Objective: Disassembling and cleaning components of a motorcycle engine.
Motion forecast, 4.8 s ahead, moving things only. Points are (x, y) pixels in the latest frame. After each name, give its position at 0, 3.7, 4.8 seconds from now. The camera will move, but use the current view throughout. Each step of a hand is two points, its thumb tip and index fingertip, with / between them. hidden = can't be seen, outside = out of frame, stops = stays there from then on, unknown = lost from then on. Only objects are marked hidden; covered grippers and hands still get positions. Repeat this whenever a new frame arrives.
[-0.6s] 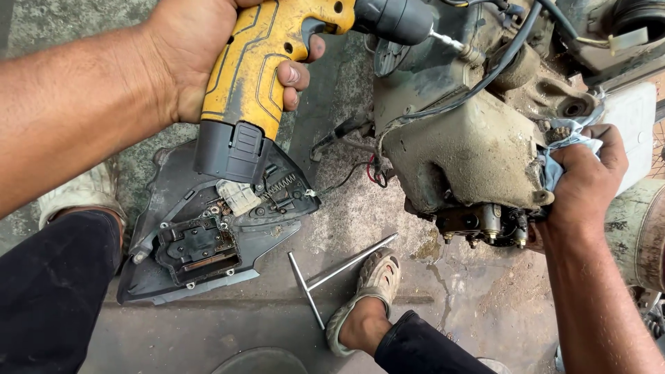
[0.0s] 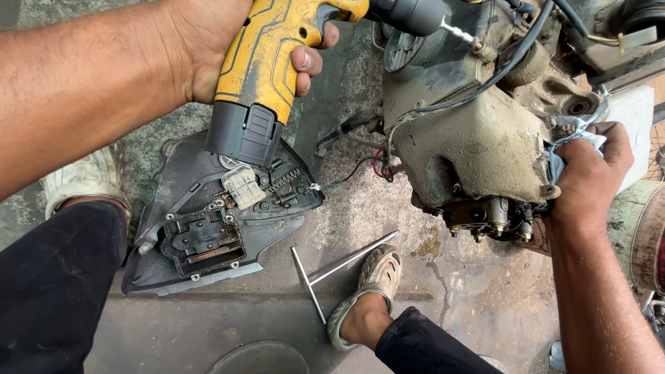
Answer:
yellow cordless drill: (279, 36) (287, 81) outside
light blue cloth rag: (572, 145) (608, 158) (597, 175)
scooter engine assembly: (499, 114) (533, 127) (531, 134)
left hand: outside/(335, 19) (306, 68)/(326, 79) outside
right hand: (570, 149)/(578, 141) (620, 164)/(610, 161) (600, 174)/(603, 160)

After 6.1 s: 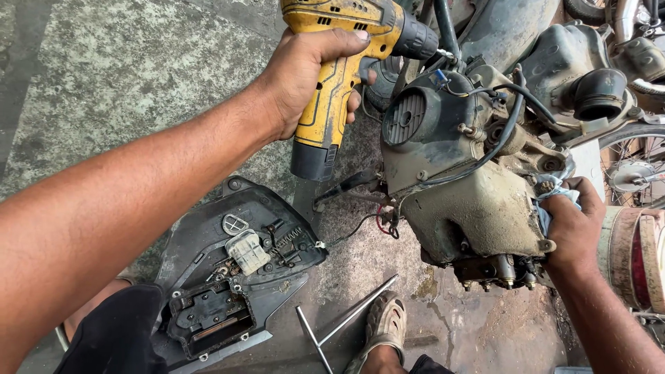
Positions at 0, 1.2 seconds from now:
yellow cordless drill: (338, 62) (328, 43)
left hand: (361, 44)/(373, 47) (354, 1)/(365, 28)

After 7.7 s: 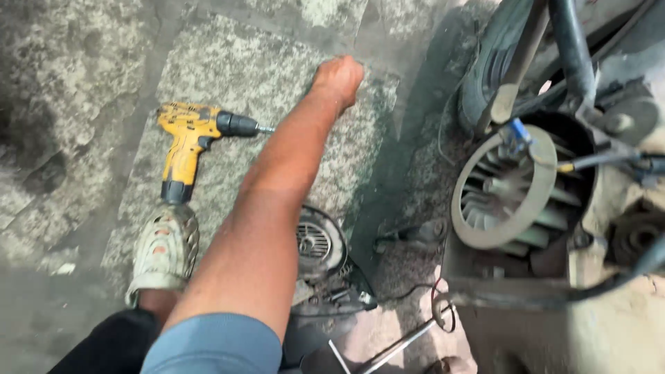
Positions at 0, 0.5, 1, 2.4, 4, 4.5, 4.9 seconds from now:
round vented fan cover: (314, 243) (313, 215) (327, 204) outside hidden hidden hidden
left hand: (342, 94)/(345, 86) (269, 269)/(280, 258) (299, 238)/(267, 220) outside unknown

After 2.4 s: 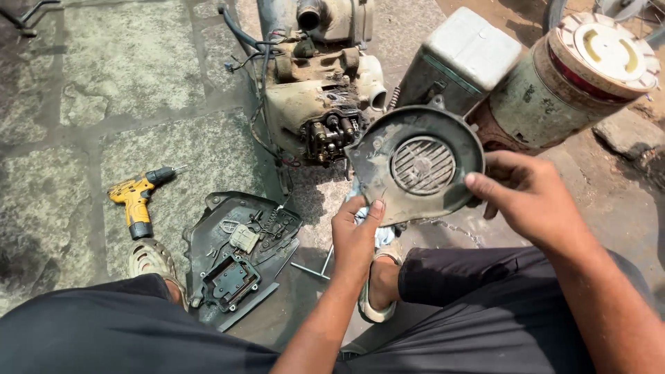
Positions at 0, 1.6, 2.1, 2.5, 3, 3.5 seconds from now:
round vented fan cover: (418, 166) hidden hidden hidden outside outside
light blue cloth rag: (372, 223) hidden hidden hidden (362, 237) (372, 233)

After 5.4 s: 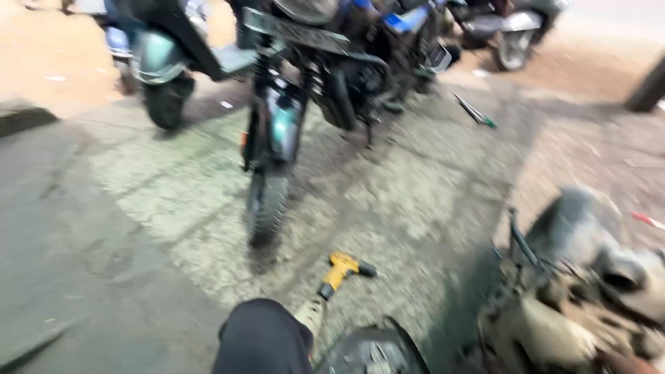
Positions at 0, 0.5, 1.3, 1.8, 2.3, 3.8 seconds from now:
light blue cloth rag: hidden hidden (439, 372) outside outside hidden
scooter engine assembly: (572, 306) (572, 306) (572, 306) (572, 306) (571, 272) (574, 272)

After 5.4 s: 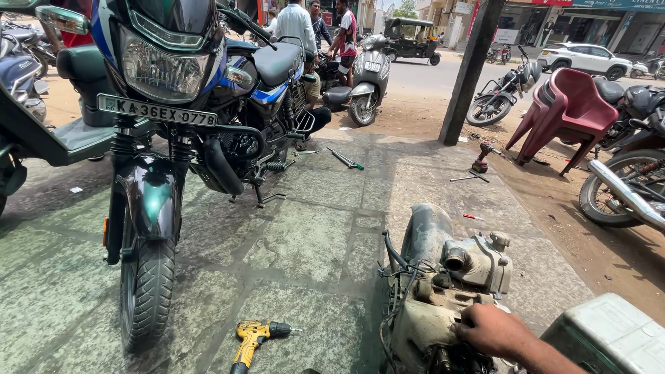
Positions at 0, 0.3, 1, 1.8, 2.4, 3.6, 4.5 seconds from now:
scooter engine assembly: (447, 306) (448, 307) (447, 313) (398, 309) (389, 311) (387, 307) (384, 306)
right hand: (455, 330)/(468, 334) (453, 330)/(471, 327) (457, 328)/(475, 333) (425, 313)/(445, 321) (423, 308)/(447, 315) (417, 305)/(441, 316) (412, 305)/(437, 313)

